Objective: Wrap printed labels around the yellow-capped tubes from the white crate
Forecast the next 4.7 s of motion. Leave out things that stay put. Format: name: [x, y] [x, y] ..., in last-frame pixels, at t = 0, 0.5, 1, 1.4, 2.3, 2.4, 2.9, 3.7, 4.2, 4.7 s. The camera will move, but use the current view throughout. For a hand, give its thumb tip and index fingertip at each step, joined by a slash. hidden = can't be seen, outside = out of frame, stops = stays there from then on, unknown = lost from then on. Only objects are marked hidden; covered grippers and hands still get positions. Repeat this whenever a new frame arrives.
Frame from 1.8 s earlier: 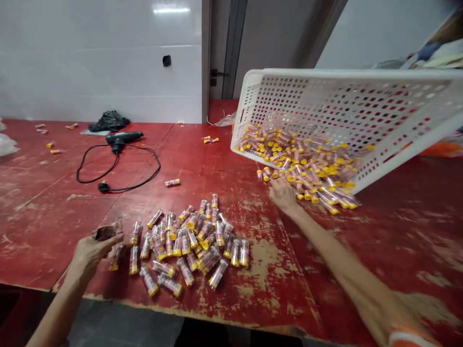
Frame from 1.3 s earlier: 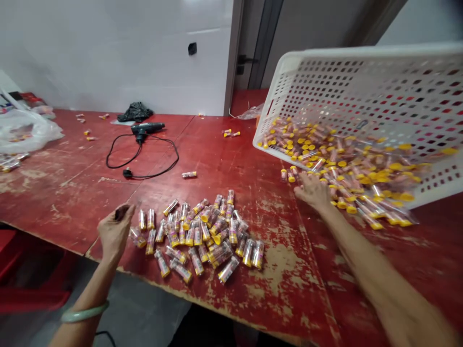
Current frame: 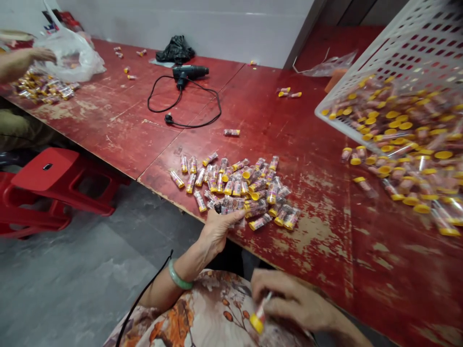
stack of printed label sleeves: [224, 207] [228, 211] [231, 214] [229, 220] [220, 216] [221, 216] [224, 220] [233, 227] [231, 227] [229, 231]
yellow-capped tube: [261, 312] [270, 285] [265, 244] [281, 234] [277, 245] [279, 245] [261, 241] [253, 226] stops
left hand: [248, 211]/[239, 202] [256, 214]/[243, 197] [253, 218]/[247, 209] [243, 213]/[237, 206] [239, 214]/[229, 209] [241, 213]/[232, 208] [250, 219]/[240, 209] [263, 236]/[255, 222] [260, 237]/[253, 220] [260, 240]/[251, 216]
right hand: [263, 297]/[261, 300] [272, 296]/[261, 283] [253, 227]/[254, 231] [291, 239]/[284, 228] [283, 256]/[287, 245] [282, 254]/[288, 244] [265, 249]/[274, 242] [268, 246]/[267, 243] [266, 246]/[265, 236] [263, 245]/[257, 242]

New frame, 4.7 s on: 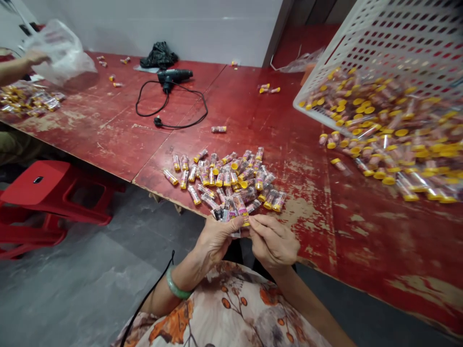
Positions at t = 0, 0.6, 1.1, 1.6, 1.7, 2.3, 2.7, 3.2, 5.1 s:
stack of printed label sleeves: [221, 215] [223, 216] [201, 178] [188, 144] [187, 140] [193, 125] [194, 129] [193, 129] [299, 108]
white perforated plastic crate: [391, 72] [391, 72] [391, 72] [391, 72] [391, 72] [391, 72] [391, 72] [391, 72] [439, 42]
yellow-capped tube: [242, 213] [244, 212] [219, 179] [197, 150] [195, 146] stops
small bunch of yellow-capped tubes: [268, 90] [268, 90] [268, 90] [268, 90] [268, 90] [266, 87] [265, 91] [263, 100] hidden
left hand: [247, 217]/[240, 200] [247, 221]/[241, 210] [220, 176]/[217, 178] unknown
right hand: [252, 223]/[245, 220] [254, 227]/[247, 224] [230, 191]/[222, 189] [263, 120]/[262, 122] [266, 116]/[265, 117] [271, 105]/[270, 89] [263, 93]/[267, 84] [258, 101]/[263, 94] [317, 129]/[319, 131]

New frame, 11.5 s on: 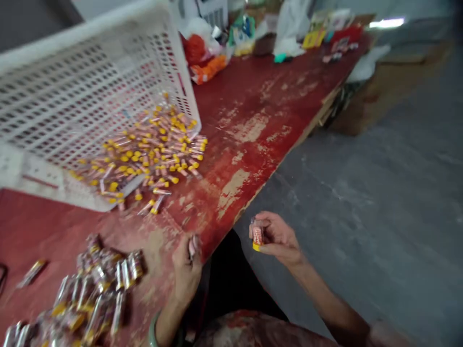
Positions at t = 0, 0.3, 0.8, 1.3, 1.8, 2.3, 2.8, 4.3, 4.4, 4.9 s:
yellow-capped tube: [257, 236] [162, 334] outside outside outside outside outside outside outside outside
right hand: [257, 244]/[254, 215] outside/[153, 306] outside outside outside outside outside outside outside outside

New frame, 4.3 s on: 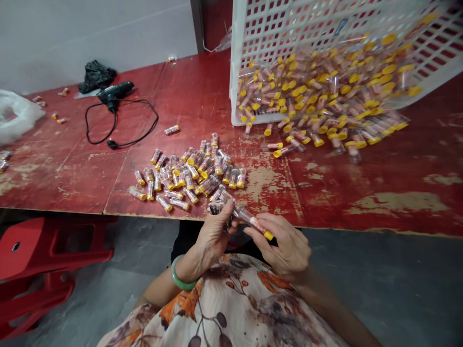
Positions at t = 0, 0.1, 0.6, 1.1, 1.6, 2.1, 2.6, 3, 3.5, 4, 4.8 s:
stack of printed label sleeves: [217, 206] [216, 207] [202, 209] [198, 213] [194, 206] [203, 208] [205, 208] [203, 208] [213, 217] [212, 218] [207, 213]
yellow-capped tube: [257, 226] [255, 224] [259, 217] [226, 186] [244, 215] [250, 221] [231, 221] [232, 223] [233, 219] [231, 220] [225, 216]
left hand: [234, 200]/[231, 208] [233, 201]/[230, 208] [219, 203]/[217, 208] [214, 208]/[208, 214] [211, 202]/[207, 209] [221, 208]/[218, 214] [221, 207]/[217, 217] [222, 208]/[218, 211] [232, 223]/[228, 222] [231, 224]/[228, 224] [223, 218]/[223, 217]
right hand: [251, 229]/[256, 222] [247, 228]/[253, 222] [255, 214]/[257, 212] [223, 191]/[225, 193] [244, 214]/[240, 210] [253, 229]/[251, 219] [238, 237]/[235, 221] [245, 232]/[240, 229] [245, 230]/[243, 230] [243, 231]/[240, 229] [235, 234]/[241, 215]

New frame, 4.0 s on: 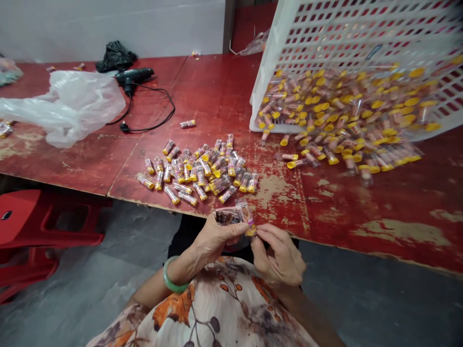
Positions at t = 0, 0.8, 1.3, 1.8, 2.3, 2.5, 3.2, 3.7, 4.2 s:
stack of printed label sleeves: [228, 216] [222, 210] [226, 213] [205, 200] [212, 184] [215, 177] [246, 202] [237, 197] [233, 197]
yellow-capped tube: [247, 221] [241, 215] [243, 222] [220, 205] hidden hidden hidden hidden hidden
yellow-capped tube: [297, 163] [297, 163] [297, 163] [297, 163] [298, 159] [314, 175] [276, 234] [288, 227] [289, 232]
left hand: [250, 224]/[243, 224] [241, 217]/[237, 216] [242, 223]/[242, 220] [221, 202]/[219, 202] unknown
right hand: [257, 233]/[257, 231] [250, 235]/[261, 217] [243, 233]/[246, 206] [248, 210]/[247, 189] [298, 163]/[290, 158] [303, 174]/[297, 167] [267, 215]/[268, 219] [296, 214]/[288, 211] [295, 237]/[296, 229]

